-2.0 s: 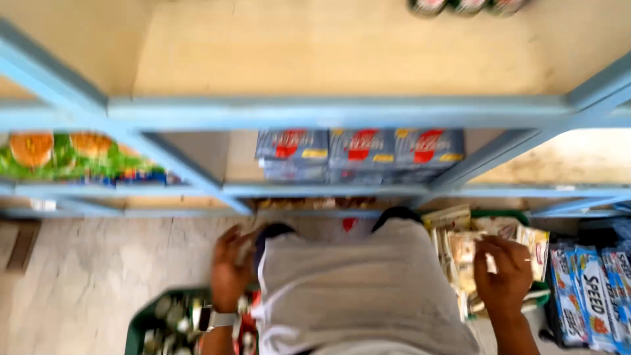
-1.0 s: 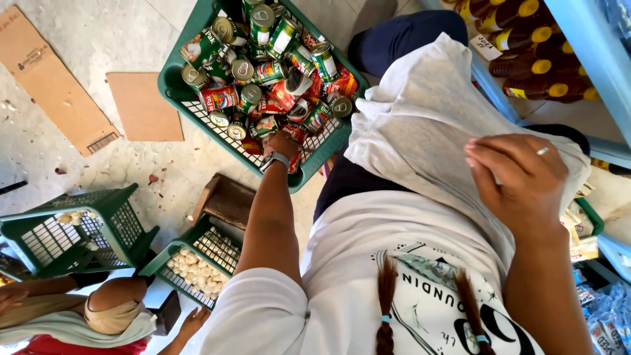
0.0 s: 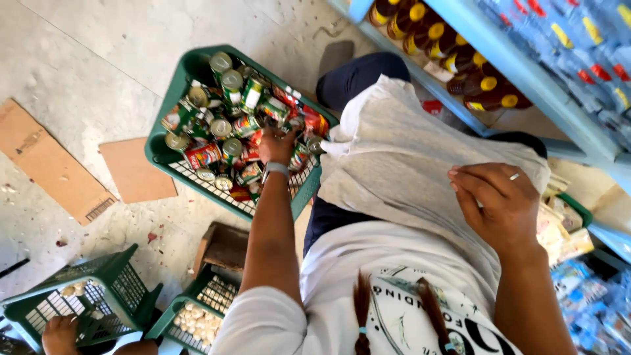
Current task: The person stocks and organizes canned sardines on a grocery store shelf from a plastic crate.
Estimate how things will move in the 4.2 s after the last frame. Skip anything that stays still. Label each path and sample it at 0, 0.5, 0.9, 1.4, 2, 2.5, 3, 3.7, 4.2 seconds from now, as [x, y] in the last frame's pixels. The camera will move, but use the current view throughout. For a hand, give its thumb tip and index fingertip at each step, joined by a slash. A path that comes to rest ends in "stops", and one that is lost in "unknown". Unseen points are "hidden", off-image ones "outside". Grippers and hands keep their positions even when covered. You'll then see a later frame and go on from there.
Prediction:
green Uni-Pak sardine can: [279, 129] [429, 161] outside hidden hidden hidden hidden hidden hidden
left hand: [294, 134]/[281, 139] [398, 175]/[386, 149] outside unknown
right hand: [456, 181]/[455, 178] [449, 198]/[475, 149] outside/[621, 156] unknown

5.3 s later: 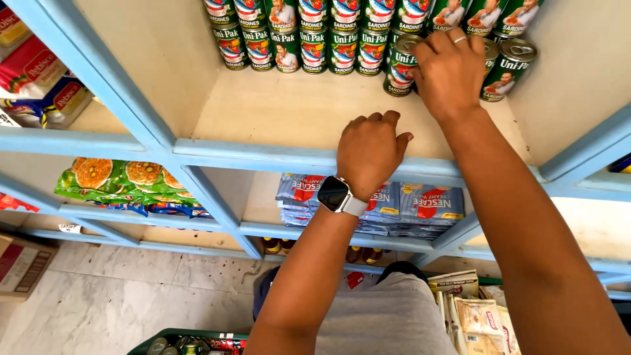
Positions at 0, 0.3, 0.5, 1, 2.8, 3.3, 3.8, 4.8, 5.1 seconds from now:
green Uni-Pak sardine can: hidden hidden hidden hidden outside outside outside [320, 323] [364, 317]
left hand: [409, 137]/[394, 122] [409, 137]/[394, 123] [408, 136]/[395, 118] [409, 130]/[396, 111] outside outside outside outside/[297, 308] outside/[354, 282]
right hand: [420, 70]/[418, 56] [424, 69]/[421, 51] [440, 71]/[446, 51] [446, 55]/[452, 46] unknown

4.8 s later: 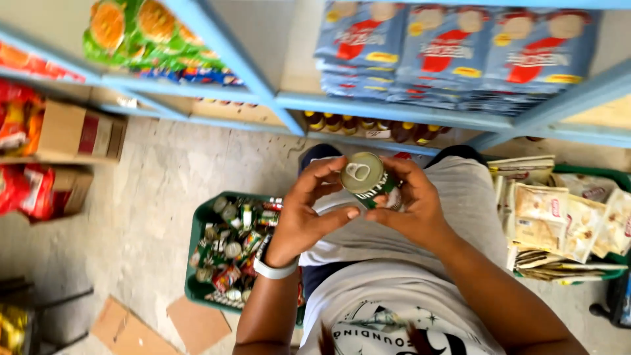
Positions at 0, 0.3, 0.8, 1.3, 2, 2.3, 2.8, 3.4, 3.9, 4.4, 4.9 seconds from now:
green Uni-Pak sardine can: [370, 181] [421, 172] outside outside outside outside outside outside outside outside outside
left hand: [359, 217]/[347, 164] [414, 203]/[420, 125] outside outside outside outside outside outside outside outside outside
right hand: [369, 217]/[382, 160] [442, 195]/[417, 148] outside outside outside outside outside outside outside outside outside

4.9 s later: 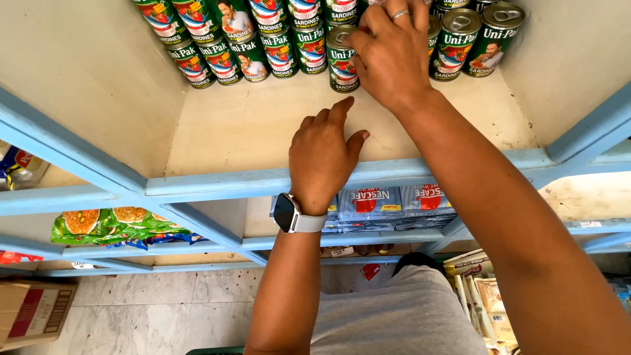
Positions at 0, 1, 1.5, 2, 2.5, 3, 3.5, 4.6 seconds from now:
green Uni-Pak sardine can: hidden hidden hidden hidden outside outside outside [305, 119]
left hand: [364, 136]/[349, 98] [356, 142]/[355, 125] outside outside outside outside outside [327, 138]/[280, 78]
right hand: [362, 57]/[351, 45] [430, 206]/[442, 213] [375, 309]/[368, 299] outside outside outside outside [312, 146]/[307, 103]

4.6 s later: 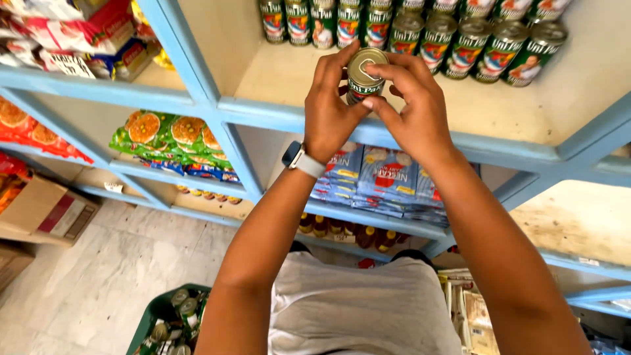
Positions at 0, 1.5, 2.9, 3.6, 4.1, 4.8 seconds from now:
green Uni-Pak sardine can: [367, 76] [368, 44] [372, 40] [373, 39] [377, 38] [365, 29]
left hand: [378, 101]/[357, 42] [364, 107]/[351, 56] [368, 104]/[367, 79] [374, 52]/[367, 20] [378, 50]/[372, 17] [366, 36]/[365, 10]
right hand: [365, 102]/[372, 63] [374, 50]/[367, 23] [413, 97]/[421, 82] [403, 99]/[409, 100] [406, 98]/[414, 99] [416, 96]/[421, 92]

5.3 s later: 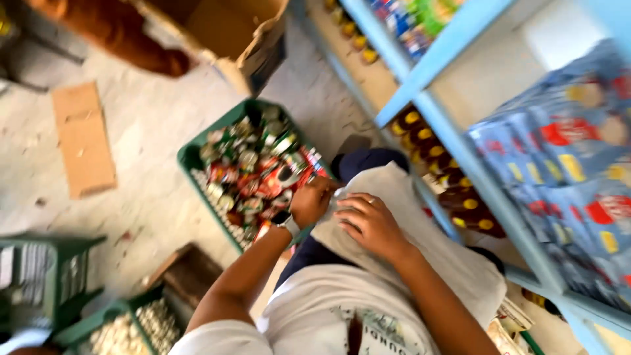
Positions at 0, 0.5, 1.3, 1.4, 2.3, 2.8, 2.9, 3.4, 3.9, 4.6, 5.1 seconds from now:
green Uni-Pak sardine can: hidden hidden [286, 161] [288, 162] outside outside outside outside outside outside outside
left hand: [328, 195]/[336, 187] [282, 170]/[287, 157] [292, 168]/[284, 164] [296, 170]/[285, 168] outside outside outside outside outside outside outside
right hand: [341, 227]/[337, 217] [316, 221]/[317, 215] [326, 216]/[325, 210] [327, 217]/[324, 207] outside outside outside outside outside outside outside

